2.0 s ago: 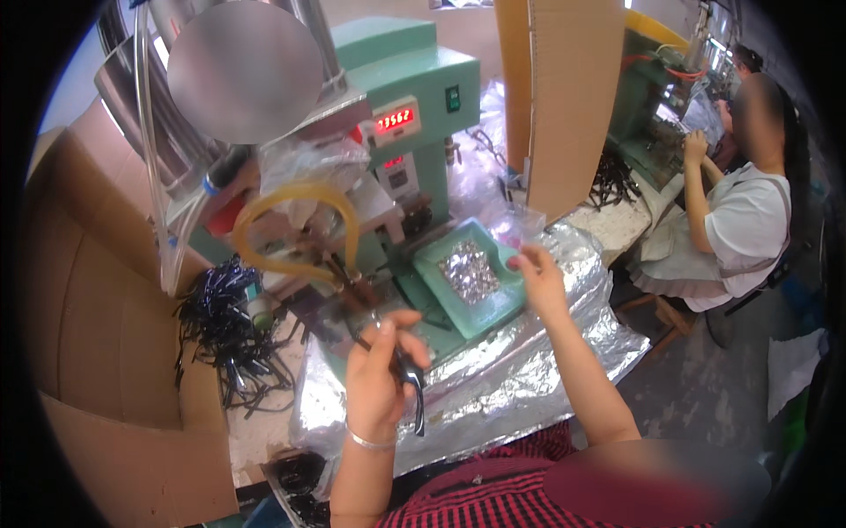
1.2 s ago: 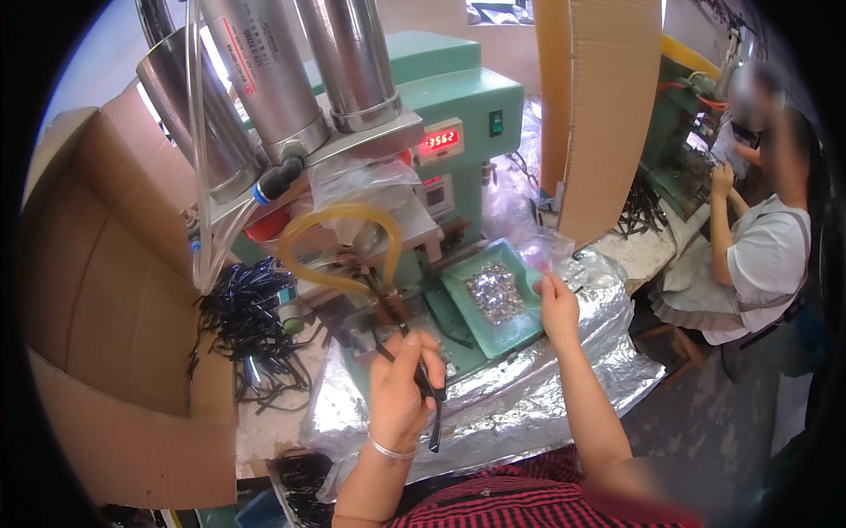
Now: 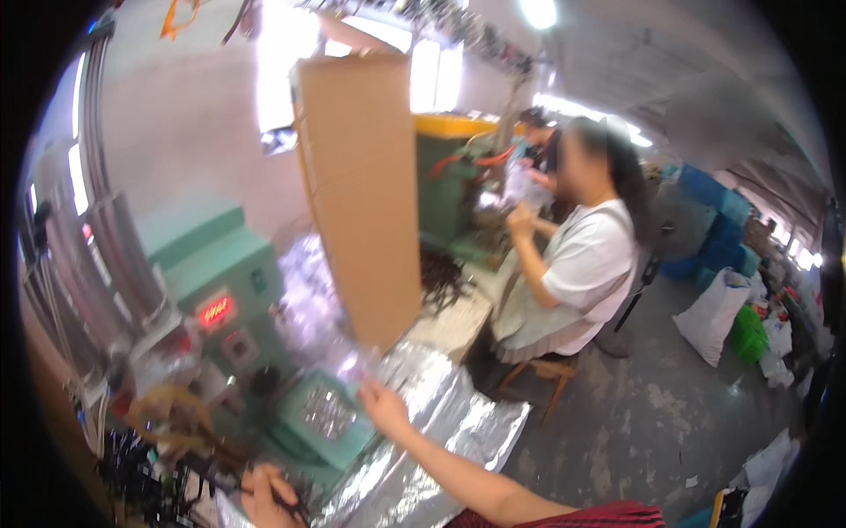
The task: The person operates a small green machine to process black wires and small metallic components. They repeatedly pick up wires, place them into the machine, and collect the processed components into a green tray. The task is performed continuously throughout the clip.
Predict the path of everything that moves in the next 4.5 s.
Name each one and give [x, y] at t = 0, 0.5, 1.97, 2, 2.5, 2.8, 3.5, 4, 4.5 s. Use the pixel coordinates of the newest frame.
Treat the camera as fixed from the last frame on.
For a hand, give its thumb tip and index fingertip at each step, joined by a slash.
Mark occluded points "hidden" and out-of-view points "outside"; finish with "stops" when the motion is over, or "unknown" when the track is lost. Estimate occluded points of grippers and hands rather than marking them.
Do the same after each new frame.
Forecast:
black eyeglass temple arm: [288, 506] [299, 497] [299, 500] [298, 500] [303, 507] [312, 502] [301, 493] stops
bunch of black temple arms: [266, 489] [267, 488] [268, 489] [267, 489] [272, 495] [281, 502] [175, 497] [176, 495] [289, 517]
left hand: [261, 467]/[277, 473] [269, 463]/[289, 467] [267, 463]/[287, 467] [267, 463]/[287, 467] [273, 469]/[294, 473] [277, 474]/[307, 472] [182, 465]/[175, 470] [179, 464]/[176, 462] [264, 487]/[280, 484]
right hand: [365, 389]/[365, 384] [376, 383]/[373, 381] [375, 383]/[374, 379] [375, 383]/[374, 379] [377, 380]/[376, 379] [370, 412]/[368, 406] [288, 483]/[292, 496] [286, 485]/[290, 498] [295, 475]/[297, 485]

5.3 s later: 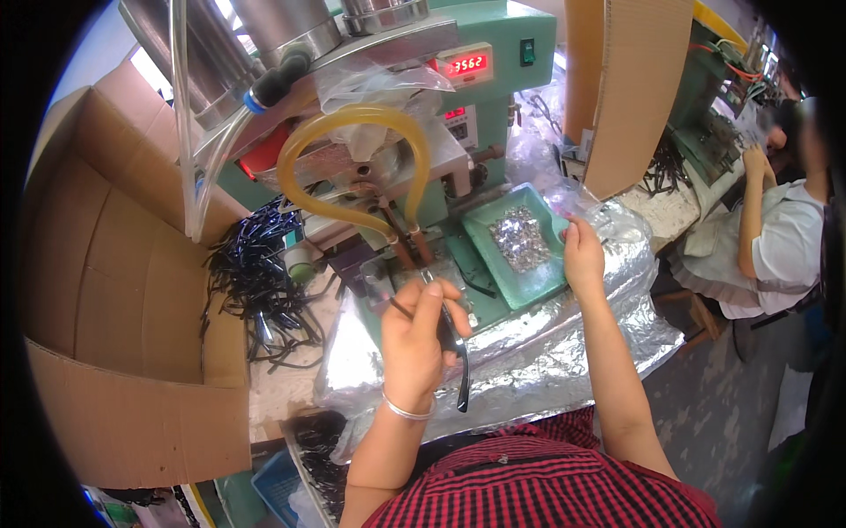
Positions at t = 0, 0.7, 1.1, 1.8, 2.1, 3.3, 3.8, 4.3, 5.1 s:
left hand: [435, 282]/[454, 295] [434, 281]/[454, 296] [443, 290]/[462, 305] [475, 329]/[484, 329] [346, 350]/[341, 343] [297, 364]/[289, 355] [307, 361]/[297, 356] [297, 381]/[291, 367] [436, 422]/[458, 402]

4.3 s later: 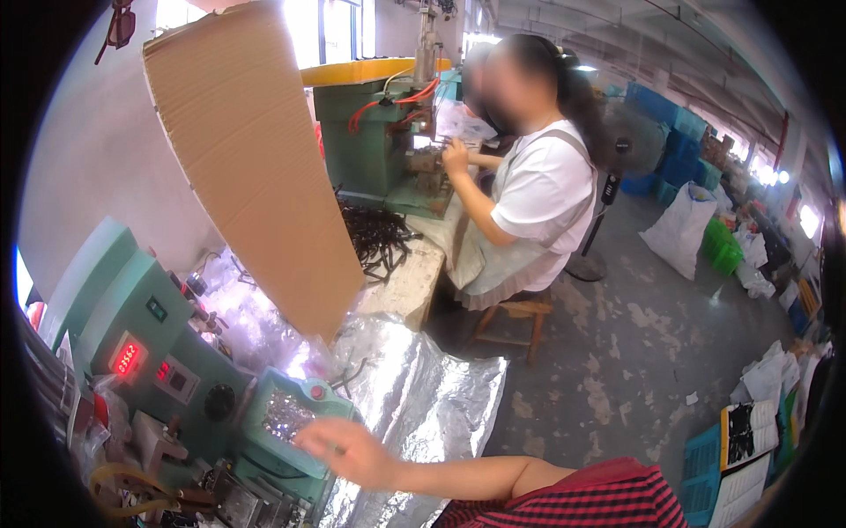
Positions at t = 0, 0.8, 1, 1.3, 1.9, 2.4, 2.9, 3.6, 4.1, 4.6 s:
black eyeglass temple arm: hidden hidden hidden [339, 522] [292, 524] outside outside stops
right hand: [310, 449]/[302, 443] outside outside [315, 525]/outside [271, 518]/outside [266, 523]/outside [262, 527]/outside outside [262, 526]/outside outside

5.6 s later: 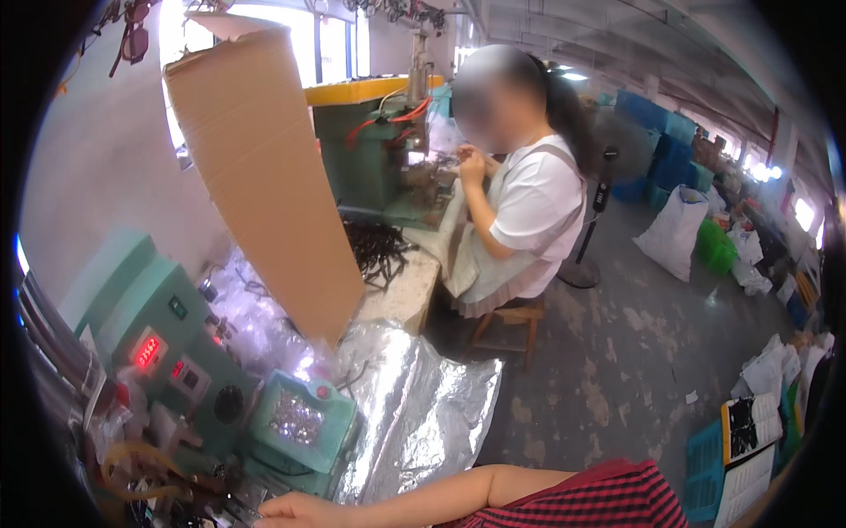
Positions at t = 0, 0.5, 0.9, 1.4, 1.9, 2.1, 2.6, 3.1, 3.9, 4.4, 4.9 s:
bunch of black temple arms: outside outside outside outside outside outside stops
left hand: outside outside [171, 520]/[144, 515] outside [238, 510]/[260, 498] [238, 507]/[257, 495] [240, 505]/[259, 500] stops
right hand: [257, 524]/outside [263, 519]/outside [261, 518]/outside [285, 482]/[281, 484] [327, 375]/[323, 370] [328, 376]/[322, 370] [328, 376]/[325, 374] stops

